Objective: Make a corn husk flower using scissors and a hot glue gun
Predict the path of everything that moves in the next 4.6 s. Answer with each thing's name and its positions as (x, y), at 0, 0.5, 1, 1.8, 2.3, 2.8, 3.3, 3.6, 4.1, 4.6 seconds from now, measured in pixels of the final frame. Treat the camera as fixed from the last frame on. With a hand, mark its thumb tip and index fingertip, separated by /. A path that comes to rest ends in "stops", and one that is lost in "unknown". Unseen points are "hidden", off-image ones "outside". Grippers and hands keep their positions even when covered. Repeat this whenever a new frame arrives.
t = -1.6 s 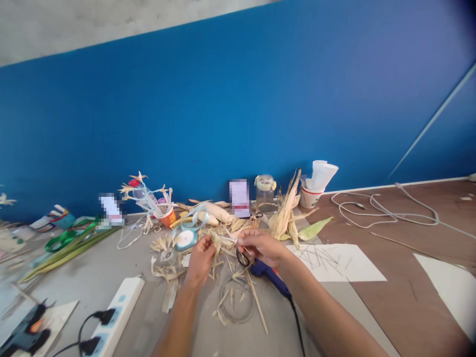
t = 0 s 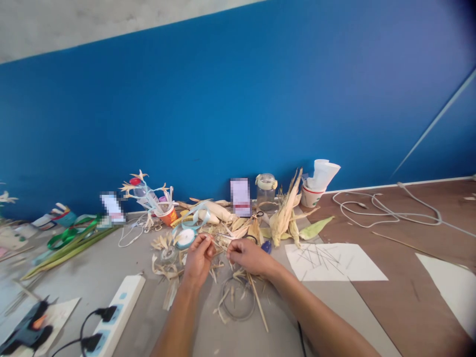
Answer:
small pale corn husk piece: (217, 244) (220, 241) (219, 237) (219, 232) (225, 240) (222, 241) (223, 245) (227, 248) (224, 236) (212, 236)
right hand: (232, 257)/(231, 262) (236, 242)/(239, 250) (251, 223)/(249, 230) (232, 238)/(228, 238) (227, 248)/(231, 249) (229, 246)/(233, 247) (234, 235)/(236, 242) (228, 243)/(235, 248) (228, 238)/(231, 245) (245, 240)/(243, 243)

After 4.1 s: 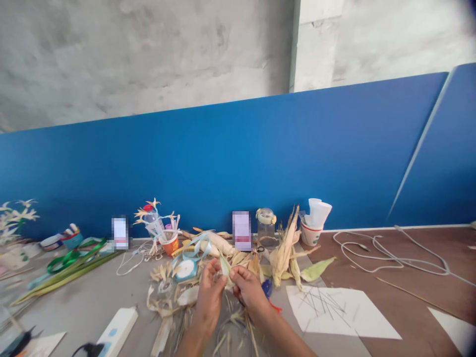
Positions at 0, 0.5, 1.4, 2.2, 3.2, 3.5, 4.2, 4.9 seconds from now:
black-handled scissors: (240, 282) (240, 282) (240, 282) hidden (238, 284) (234, 261) (224, 280) (223, 280)
small pale corn husk piece: (225, 269) (213, 268) (218, 267) (217, 268) stops
left hand: (225, 273)/(219, 263) (215, 268)/(214, 273) (217, 271)/(217, 277) (216, 270)/(217, 276) (216, 270)/(217, 276) (212, 268)/(213, 273) (213, 267)/(213, 272) (216, 269)/(216, 274)
right hand: (229, 270)/(232, 279) (246, 276)/(243, 279) (239, 272)/(238, 272) (238, 265)/(237, 266) (248, 283)/(244, 281) (240, 271)/(236, 258) (225, 290)/(222, 281) (224, 294)/(219, 290)

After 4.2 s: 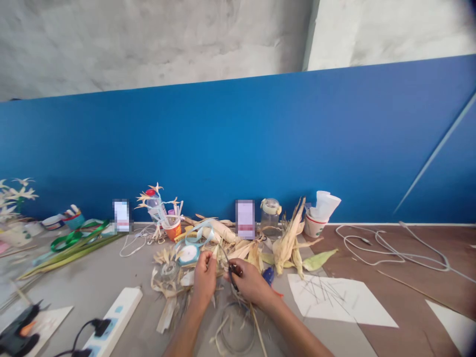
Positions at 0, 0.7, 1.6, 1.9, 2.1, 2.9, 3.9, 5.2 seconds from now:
black-handled scissors: (230, 267) (227, 268) (228, 269) (228, 269) (227, 269) (235, 273) (239, 259) (227, 273)
small pale corn husk piece: (216, 254) (217, 254) (218, 257) (218, 258) (218, 258) (218, 259) (227, 262) (215, 257)
left hand: (216, 254)/(215, 258) (219, 255)/(219, 259) (220, 258)/(218, 261) (220, 259)/(217, 262) (220, 259)/(216, 264) (215, 256)/(212, 251) (233, 266)/(230, 264) (218, 257)/(215, 257)
right hand: (228, 275)/(225, 266) (227, 279)/(222, 275) (230, 283)/(223, 279) (229, 283)/(222, 279) (230, 283)/(224, 281) (237, 284)/(234, 286) (232, 265)/(233, 253) (226, 286)/(225, 281)

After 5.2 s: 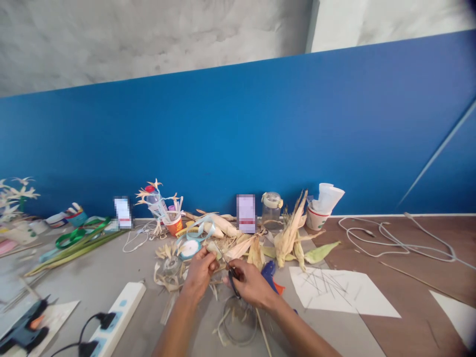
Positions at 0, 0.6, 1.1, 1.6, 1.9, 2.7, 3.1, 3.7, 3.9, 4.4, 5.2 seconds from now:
black-handled scissors: (228, 268) (228, 267) (229, 268) (230, 269) (230, 268) (243, 251) (248, 248) (241, 252) (239, 250) (240, 249) (244, 250)
small pale corn husk piece: (216, 252) (215, 252) (215, 252) (215, 254) (215, 254) (218, 253) (217, 253) (218, 249) (228, 254) (231, 259) (225, 253)
left hand: (218, 252)/(216, 252) (219, 254)/(218, 253) (219, 253)/(217, 255) (219, 255)/(216, 257) (219, 254)/(215, 257) (215, 248)/(213, 258) (219, 257)/(219, 251) (217, 250)/(218, 244) (224, 258)/(227, 245) (229, 264)/(234, 252) (227, 253)/(224, 258)
right hand: (227, 280)/(226, 275) (228, 281)/(230, 282) (229, 281)/(230, 283) (232, 282)/(232, 283) (232, 282)/(233, 284) (240, 258)/(238, 254) (251, 255)/(255, 238) (237, 253)/(237, 245) (235, 256)/(236, 239) (236, 258)/(238, 238) (241, 254)/(240, 240)

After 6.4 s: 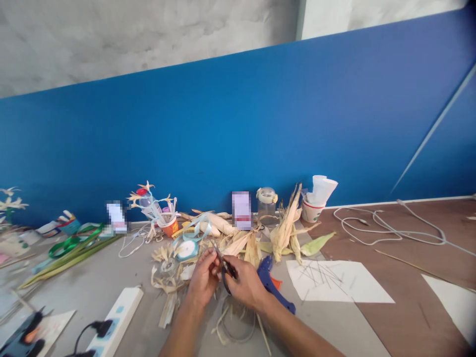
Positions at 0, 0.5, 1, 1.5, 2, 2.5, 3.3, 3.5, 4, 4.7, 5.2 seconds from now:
black-handled scissors: (222, 263) (223, 266) (222, 265) (221, 265) (222, 266) (221, 266) (223, 267) (223, 267) (222, 268) (230, 258) (230, 247)
right hand: (227, 274)/(218, 264) (226, 277)/(217, 264) (226, 278)/(216, 264) (225, 279)/(216, 265) (225, 280)/(216, 264) (226, 278)/(217, 265) (227, 278)/(219, 268) (227, 279)/(218, 268) (227, 279)/(217, 267) (231, 265)/(228, 254) (232, 255)/(234, 255)

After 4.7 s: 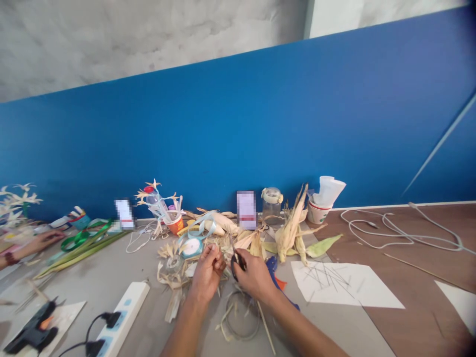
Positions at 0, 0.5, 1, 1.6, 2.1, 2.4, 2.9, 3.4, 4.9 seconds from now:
black-handled scissors: (236, 256) (235, 245) (243, 244) stops
small pale corn husk piece: (220, 249) (220, 249) (225, 249) (234, 253) (245, 241) (252, 234) stops
left hand: (218, 246)/(215, 252) (222, 248)/(217, 250) (226, 250)/(223, 251) (233, 256)/(229, 255) (231, 282)/(224, 286) (215, 250)/(217, 250) (228, 259)/(230, 263) (240, 282)/(242, 286) (227, 268)/(228, 275)
right hand: (236, 263)/(233, 253) (237, 254)/(239, 253) (226, 250)/(226, 256) (237, 244)/(242, 252) unknown

